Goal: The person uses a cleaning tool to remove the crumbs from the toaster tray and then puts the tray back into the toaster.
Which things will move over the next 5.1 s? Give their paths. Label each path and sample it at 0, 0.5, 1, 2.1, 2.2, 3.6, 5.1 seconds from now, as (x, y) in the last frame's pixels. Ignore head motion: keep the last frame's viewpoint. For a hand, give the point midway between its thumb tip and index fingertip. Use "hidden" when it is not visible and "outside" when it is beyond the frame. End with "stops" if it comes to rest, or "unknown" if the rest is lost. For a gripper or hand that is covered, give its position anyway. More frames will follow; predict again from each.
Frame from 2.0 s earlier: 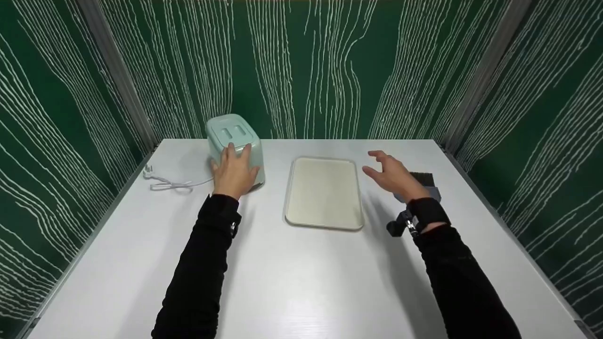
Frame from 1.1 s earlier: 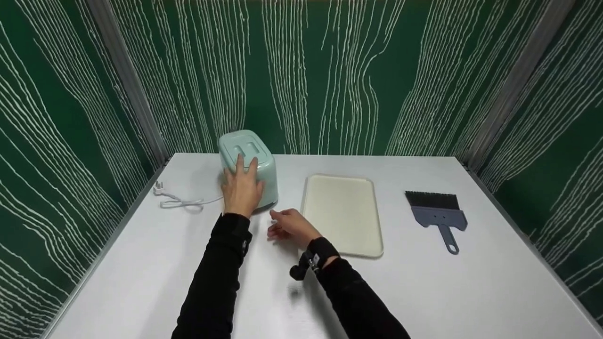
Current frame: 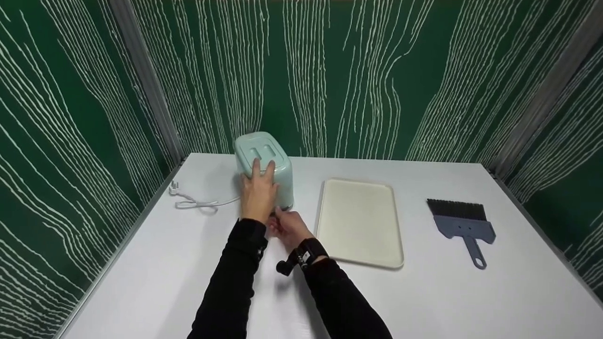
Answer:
metal crumb tray: hidden hidden hidden (280, 214) (280, 214) (280, 224) (284, 231)
right hand: (285, 209) (286, 211) (286, 213) (292, 215) (293, 216) (294, 228) (299, 242)

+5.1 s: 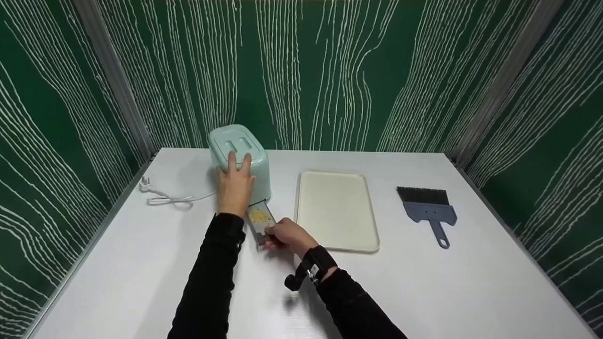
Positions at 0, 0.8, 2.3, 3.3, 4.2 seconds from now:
metal crumb tray: (262, 221) (266, 225) (296, 204) (325, 189) (318, 191)
left hand: (265, 163) (264, 164) (270, 163) (332, 203) (323, 200)
right hand: (277, 232) (284, 234) (312, 219) (333, 204) (338, 203)

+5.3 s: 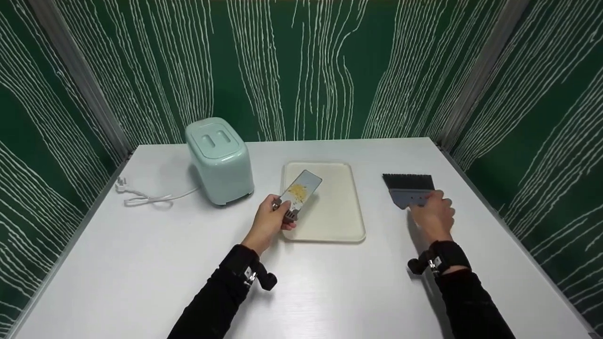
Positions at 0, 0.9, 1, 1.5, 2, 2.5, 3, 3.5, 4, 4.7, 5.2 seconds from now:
metal crumb tray: (298, 194) (298, 197) (298, 197) (300, 199) (302, 199) (292, 208) (292, 207) (294, 201) (300, 197) (301, 198) (298, 203)
blue hand brush with black bristles: (411, 193) (413, 201) (415, 200) (410, 188) (375, 177) (333, 185) (324, 187) (332, 184) (344, 181) (356, 174) (336, 177)
right hand: (430, 200) (433, 217) (433, 216) (432, 202) (400, 194) (361, 200) (354, 200) (360, 197) (371, 194) (381, 188) (367, 191)

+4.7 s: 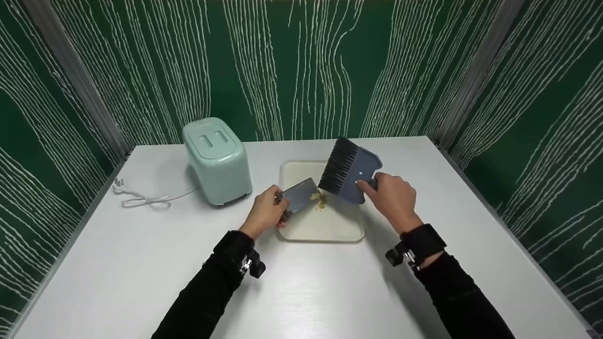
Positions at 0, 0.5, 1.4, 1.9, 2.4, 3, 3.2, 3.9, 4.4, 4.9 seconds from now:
blue hand brush with black bristles: (353, 173) (334, 176) (332, 189) (347, 179) (354, 170) (343, 171) (350, 172) (346, 171) (352, 174) (356, 172)
right hand: (379, 187) (365, 190) (364, 200) (376, 192) (381, 184) (371, 187) (376, 187) (375, 187) (379, 189) (382, 187)

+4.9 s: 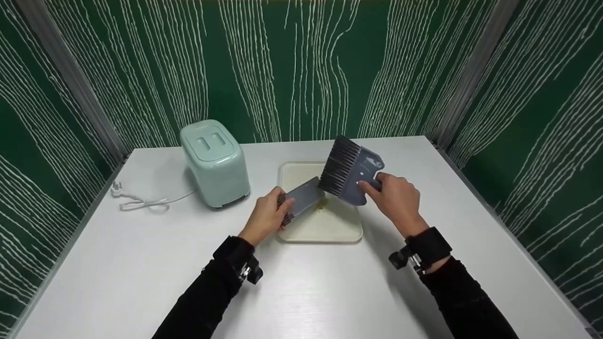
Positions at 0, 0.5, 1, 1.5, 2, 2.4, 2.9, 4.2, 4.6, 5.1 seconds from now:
blue hand brush with black bristles: (354, 172) (346, 173) (355, 177) (342, 180) (356, 176) (353, 174) (353, 183) (330, 223) (340, 213) (344, 212)
right hand: (380, 187) (373, 189) (382, 190) (373, 194) (382, 188) (380, 187) (383, 197) (365, 229) (372, 222) (376, 220)

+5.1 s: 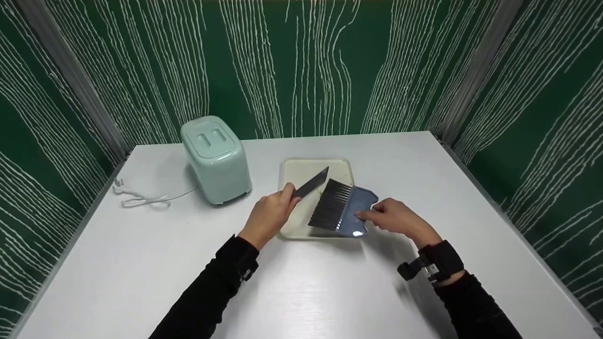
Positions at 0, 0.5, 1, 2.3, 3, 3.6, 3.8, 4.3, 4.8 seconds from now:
blue hand brush with black bristles: (347, 209) (343, 211) (342, 208) (322, 224) (338, 214) (343, 212) (343, 209) (343, 208) (353, 165)
right hand: (379, 217) (376, 218) (377, 215) (361, 229) (372, 219) (377, 219) (376, 217) (377, 216) (379, 187)

